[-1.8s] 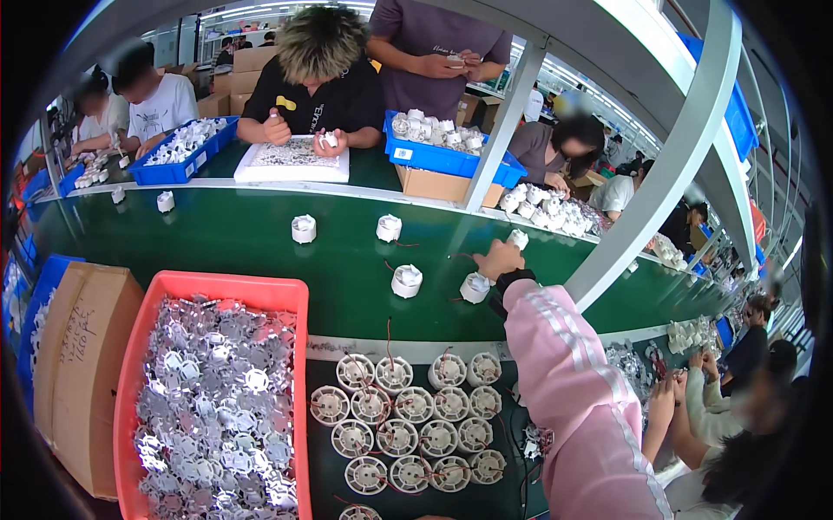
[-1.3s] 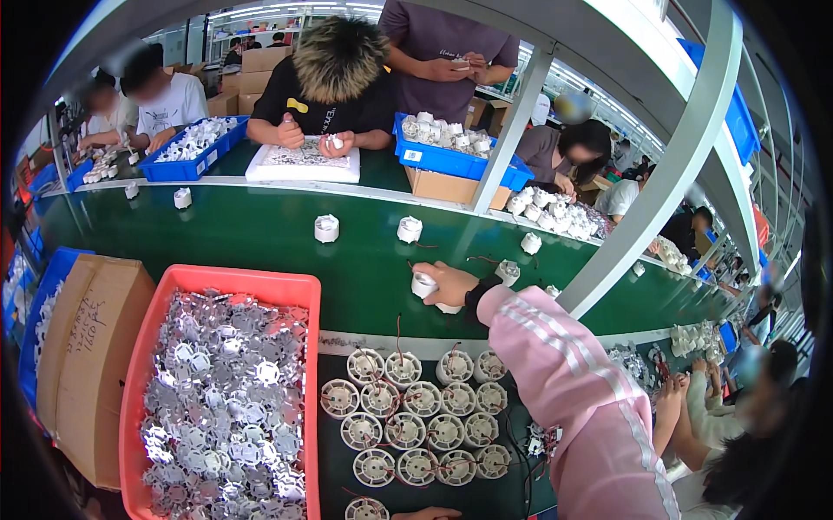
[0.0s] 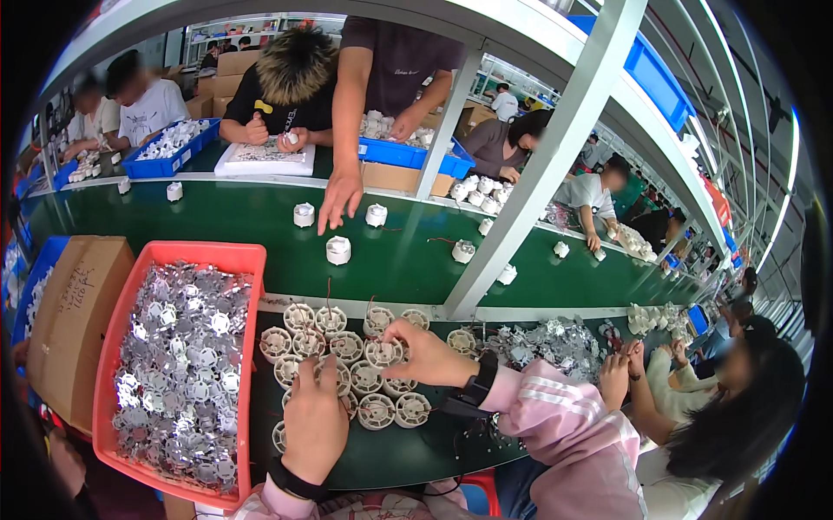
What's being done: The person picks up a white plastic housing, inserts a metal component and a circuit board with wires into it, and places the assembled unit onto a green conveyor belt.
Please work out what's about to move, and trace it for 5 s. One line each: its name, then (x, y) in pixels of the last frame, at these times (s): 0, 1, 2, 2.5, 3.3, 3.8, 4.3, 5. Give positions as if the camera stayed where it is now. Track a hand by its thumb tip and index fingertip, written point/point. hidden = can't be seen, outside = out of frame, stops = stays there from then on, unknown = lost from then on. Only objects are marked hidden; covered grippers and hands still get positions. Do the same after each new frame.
white round plastic housing: (338, 250) (338, 250) (378, 247) (328, 465) (336, 437) stops
white round plastic housing: hidden hidden (402, 273) (399, 319) (391, 432) stops
left hand: (339, 402)/(328, 361) (318, 431)/(333, 414) (322, 468)/(339, 456) (369, 513)/(349, 453) (344, 469)/(332, 427) (386, 515)/(394, 476) (460, 500)/(476, 468) (418, 477)/(437, 456)
right hand: (385, 374)/(381, 344) (512, 275)/(513, 262) (384, 265)/(374, 241) (340, 504)/(308, 489) (406, 451)/(419, 437) (512, 449)/(514, 442) (517, 436)/(526, 422) (485, 385)/(481, 371)

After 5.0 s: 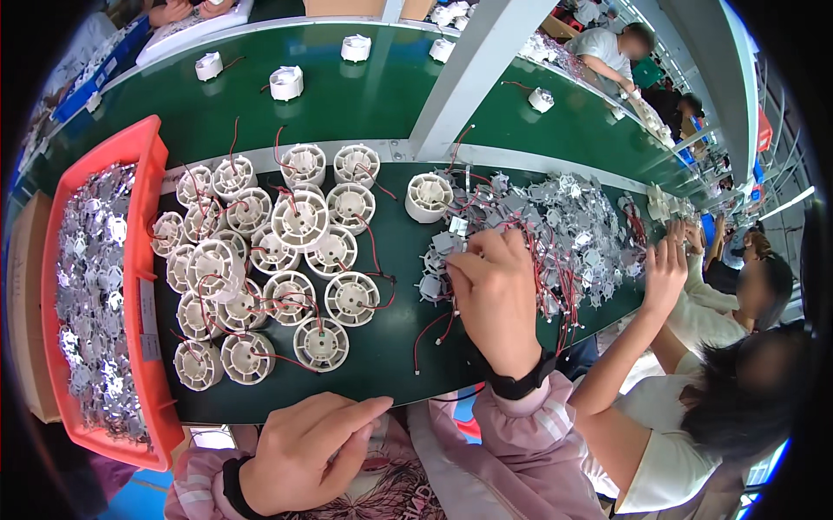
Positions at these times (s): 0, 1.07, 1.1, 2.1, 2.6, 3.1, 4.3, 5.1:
white round plastic housing: (247, 356) (247, 356) (247, 356) (247, 356) (247, 356) (246, 355) hidden (294, 390)
metal plate with circuit board and red wires: (458, 266) (323, 434) (325, 436) (310, 397) (312, 398) (339, 435) (352, 464) (318, 450)
left hand: (355, 426)/(381, 398) (294, 424)/(314, 396) (290, 426)/(310, 395) (287, 408)/(309, 373) (294, 417)/(311, 384) (278, 402)/(261, 361) (273, 375)/(260, 374) (281, 397)/(266, 399)
right hand: (470, 267)/(464, 245) (341, 443)/(340, 406) (343, 450)/(340, 413) (337, 421)/(306, 405) (336, 412)/(313, 385) (348, 456)/(311, 412) (367, 487)/(324, 448) (339, 467)/(297, 438)

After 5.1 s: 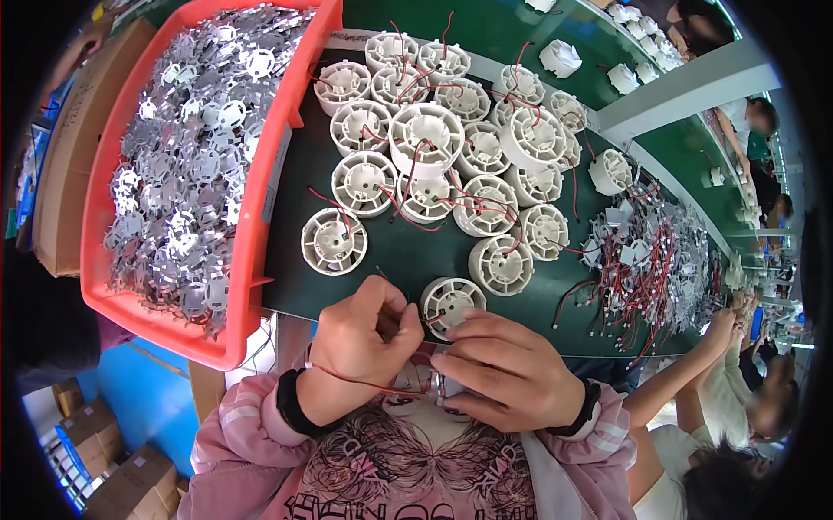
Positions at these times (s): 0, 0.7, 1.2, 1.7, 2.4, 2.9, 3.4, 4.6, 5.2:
white round plastic housing: (452, 307) (446, 314) (451, 332) (448, 337) (442, 363) (447, 376) (447, 369) (537, 385) (511, 379)
metal plate with circuit board and red wires: (446, 381) (467, 327) (467, 343) (465, 345) (425, 380) (432, 391) (441, 376) (568, 384) (514, 381)
left hand: (411, 310)/(395, 307) (401, 308)/(389, 296) (443, 368)/(451, 294) (442, 370)/(453, 302) (427, 402)/(436, 321) (427, 412)/(446, 327) (446, 405)/(449, 314) (406, 362)/(408, 402) (494, 389)/(488, 350)
right hand: (452, 403)/(439, 362) (469, 350)/(458, 305) (471, 363)/(463, 314) (467, 371)/(459, 323) (434, 379)/(429, 295) (443, 395)/(411, 340) (442, 386)/(401, 342) (494, 438)/(506, 339) (456, 417)/(494, 314)

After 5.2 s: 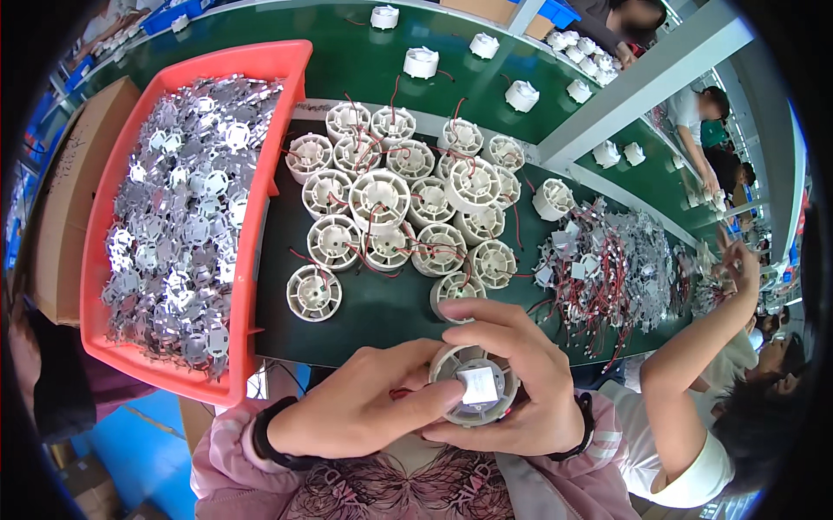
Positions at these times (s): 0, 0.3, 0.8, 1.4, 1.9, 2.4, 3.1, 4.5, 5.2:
white round plastic housing: (472, 382) (467, 363) (465, 360) (477, 355) (551, 39) (454, 98) hidden (519, 113) (519, 113)
metal plate with circuit board and red wires: (478, 385) (471, 360) (469, 351) (494, 354) (577, 39) (455, 90) hidden (522, 108) (522, 108)
white round plastic housing: hidden hidden hidden hidden (393, 38) (393, 38) (412, 56) (400, 244) (377, 255)
white round plastic housing: (420, 62) (420, 62) (420, 62) (420, 62) (420, 62) hidden hidden (443, 215) (439, 216)
left hand: (459, 392)/(453, 365) (438, 342)/(459, 370) (436, 345)/(448, 382) (437, 372)/(430, 348) (420, 361)/(418, 357) (409, 365)/(406, 361) (400, 355)/(400, 357) (384, 277)/(373, 206) (384, 284)/(368, 194)
right hand: (434, 424)/(448, 329) (485, 384)/(431, 298) (494, 380)/(413, 312) (450, 398)/(459, 313) (537, 52)/(553, 14) (450, 95)/(455, 77) (419, 84)/(392, 76) (447, 245)/(460, 188) (592, 137)/(605, 121)

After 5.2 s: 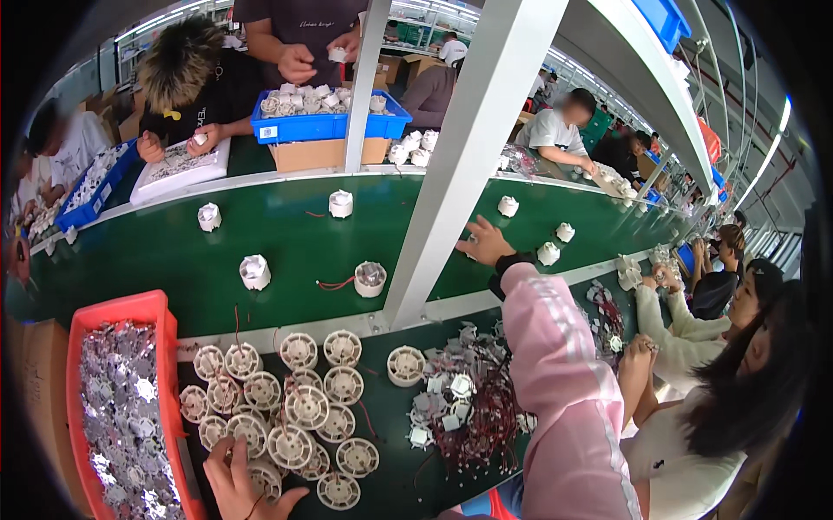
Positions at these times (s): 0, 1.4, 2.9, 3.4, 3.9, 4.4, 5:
white round plastic housing: (260, 481) (256, 476) (219, 468) stops
white round plastic housing: (471, 244) hidden (414, 364) (373, 324) (374, 357) stops
white round plastic housing: (255, 272) (255, 272) (255, 272) (255, 272) (255, 272) (320, 287) outside
white round plastic housing: hidden hidden (216, 294) (216, 294) (216, 294) (281, 266) outside
left hand: (287, 487)/(238, 440) (275, 485)/(239, 441) outside outside/(332, 518) outside/(322, 513) outside/(318, 516) outside
right hand: (458, 244)/(467, 218) (504, 248)/(503, 222) (395, 358)/(394, 314) (370, 328)/(380, 308) (353, 258)/(359, 241) (317, 277)/(300, 245) outside

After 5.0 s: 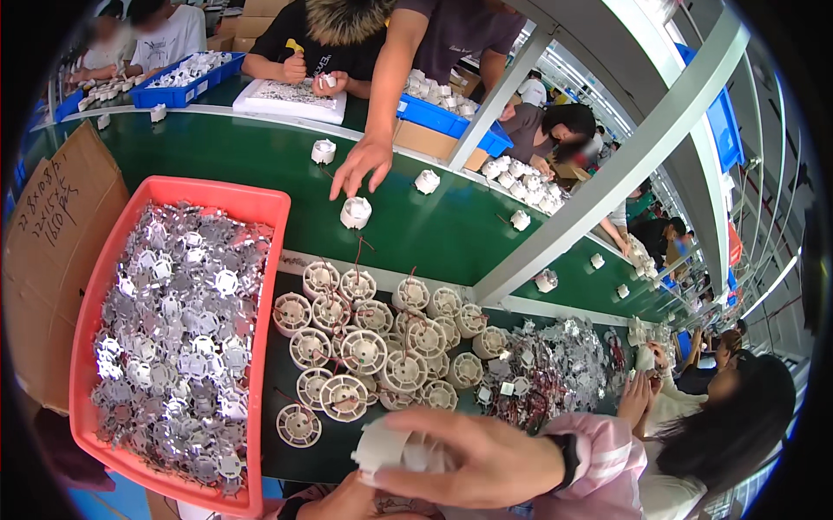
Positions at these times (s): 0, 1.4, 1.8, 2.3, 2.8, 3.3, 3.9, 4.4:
white round plastic housing: (344, 396) (344, 396) (344, 396) (334, 406) (366, 291) stops
white round plastic housing: (432, 455) (416, 428) (416, 409) stops
white round plastic housing: (384, 448) (361, 419) stops
white round plastic housing: (355, 212) (355, 212) (355, 212) (355, 212) (355, 212) (432, 239) (385, 266) (419, 288)
left hand: (421, 511)/(421, 457) (329, 454)/(312, 414) (327, 439)/(303, 390) (324, 444)/(295, 398) (328, 440)/(291, 395) (329, 441)/(294, 406) unknown
right hand: (418, 489)/(383, 466) (427, 450)/(432, 403) (417, 440)/(416, 393) (357, 419)/(322, 385) (365, 300)/(356, 261) (432, 252)/(425, 221) (384, 281)/(374, 246) (404, 269)/(401, 257)

